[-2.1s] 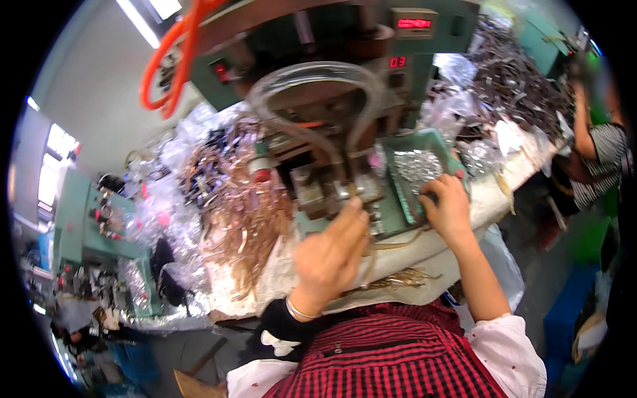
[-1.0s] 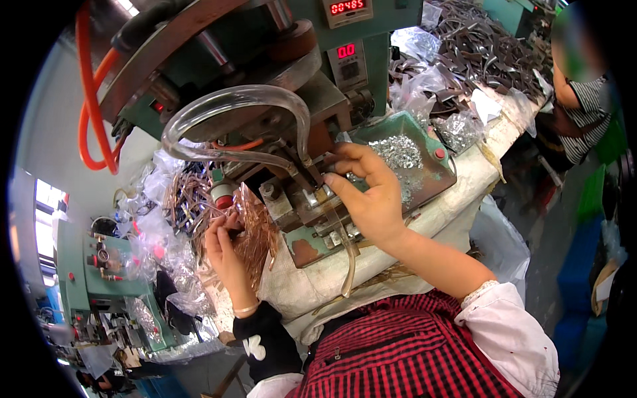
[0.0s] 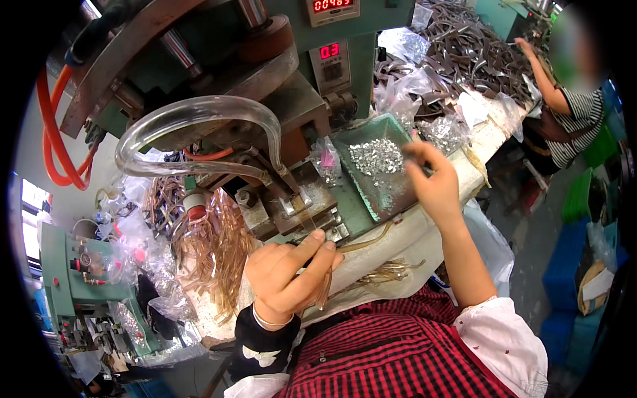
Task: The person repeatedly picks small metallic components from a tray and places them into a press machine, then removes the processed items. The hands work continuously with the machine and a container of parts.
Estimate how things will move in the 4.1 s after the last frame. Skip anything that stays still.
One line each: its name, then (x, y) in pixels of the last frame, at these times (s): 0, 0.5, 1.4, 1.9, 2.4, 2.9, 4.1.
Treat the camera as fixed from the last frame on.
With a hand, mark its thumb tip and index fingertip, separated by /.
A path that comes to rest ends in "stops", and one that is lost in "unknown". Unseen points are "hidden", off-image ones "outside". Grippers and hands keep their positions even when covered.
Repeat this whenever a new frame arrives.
translucent brown eyeglass temple: hidden hidden (219, 236) (331, 267) (340, 264) (340, 262) hidden
small silver metal piece: hidden (392, 167) (297, 182) (294, 202) hidden hidden hidden
small silver metal piece: hidden hidden hidden hidden hidden (377, 164) (294, 202)
left hand: (332, 253)/(332, 247) (209, 242)/(204, 239) (201, 230)/(209, 228) (322, 231)/(324, 230) (322, 248)/(321, 235) (220, 220)/(221, 212) (329, 240)/(327, 242)
right hand: (408, 168)/(410, 150) (396, 174)/(396, 168) (302, 187)/(307, 154) (371, 155)/(372, 122) (385, 189)/(391, 183) (388, 169)/(386, 162) (379, 150)/(382, 118)

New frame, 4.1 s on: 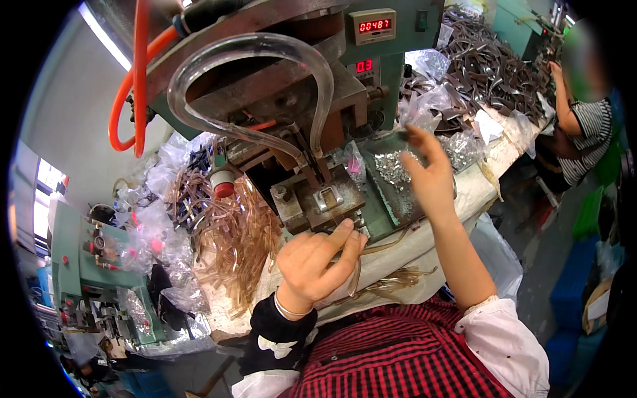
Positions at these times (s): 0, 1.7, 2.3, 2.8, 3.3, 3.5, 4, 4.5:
translucent brown eyeglass temple: hidden (243, 225) (358, 266) stops
translucent brown eyeglass temple: hidden hidden hidden hidden hidden (230, 226) (219, 236) (231, 210)
small silver metal piece: hidden hidden hidden hidden (403, 177) (404, 186) (330, 180) (324, 190)
left hand: (355, 236)/(356, 236) (229, 234)/(229, 224) (351, 233)/(356, 230) (328, 265)/(324, 257) (218, 195)/(212, 204) (226, 216)/(225, 224) (213, 231)/(205, 217) (211, 216)/(217, 188)
right hand: (402, 158)/(406, 130) (330, 187)/(334, 159) (421, 158)/(423, 141) (406, 188)/(408, 184) (408, 180)/(409, 175) (409, 195)/(407, 188) (334, 181)/(340, 154) (329, 191)/(337, 165)

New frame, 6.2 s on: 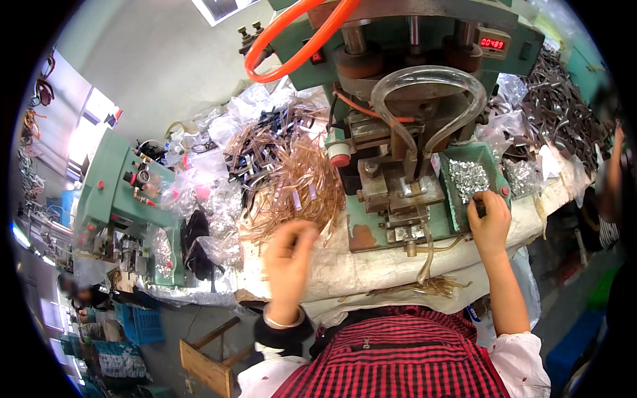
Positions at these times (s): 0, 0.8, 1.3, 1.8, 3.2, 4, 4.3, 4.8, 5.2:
translucent brown eyeglass temple: hidden (278, 168) (391, 232) (415, 259) (415, 256) hidden hidden hidden hidden
translucent brown eyeglass temple: hidden hidden hidden hidden (312, 227) (425, 257) stops
small silver metal piece: hidden (421, 170) (413, 186) hidden hidden hidden hidden hidden hidden
small silver metal piece: hidden hidden hidden hidden hidden hidden hidden (474, 187) (432, 170)
left hand: (313, 232)/(312, 226) (280, 167)/(277, 169) (400, 242)/(402, 232) (421, 225)/(429, 221) (303, 215)/(306, 214) (424, 223)/(430, 221) (410, 250)/(416, 237) (282, 163)/(270, 168) (280, 187)/(277, 187)
right hand: (474, 202)/(478, 200) (424, 178)/(429, 156) (418, 203)/(430, 153) (481, 207)/(482, 203) (419, 177)/(429, 158) (483, 193)/(485, 184) (468, 205)/(472, 202) (476, 193)/(477, 189) (436, 184)/(441, 165)

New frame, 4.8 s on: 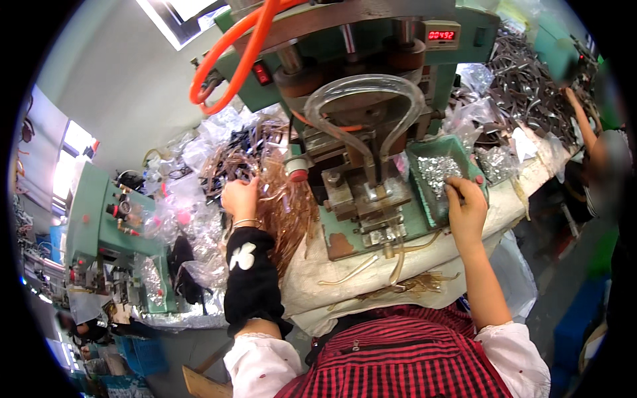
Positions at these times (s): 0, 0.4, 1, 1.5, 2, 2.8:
translucent brown eyeglass temple: hidden (253, 203) (295, 257) (297, 184) (273, 219) (264, 180)
small silver metal piece: (446, 183) (397, 173) (383, 177) (381, 190) (381, 190) hidden
left hand: (257, 180)/(246, 186) (256, 204)/(253, 205) (319, 236)/(308, 234) (289, 190)/(281, 183) (284, 212)/(284, 209) (277, 169)/(277, 169)
right hand: (450, 188)/(451, 183) (405, 185)/(407, 166) (386, 177)/(394, 154) (428, 172)/(434, 159) (443, 163)/(442, 160) (375, 184)/(387, 152)

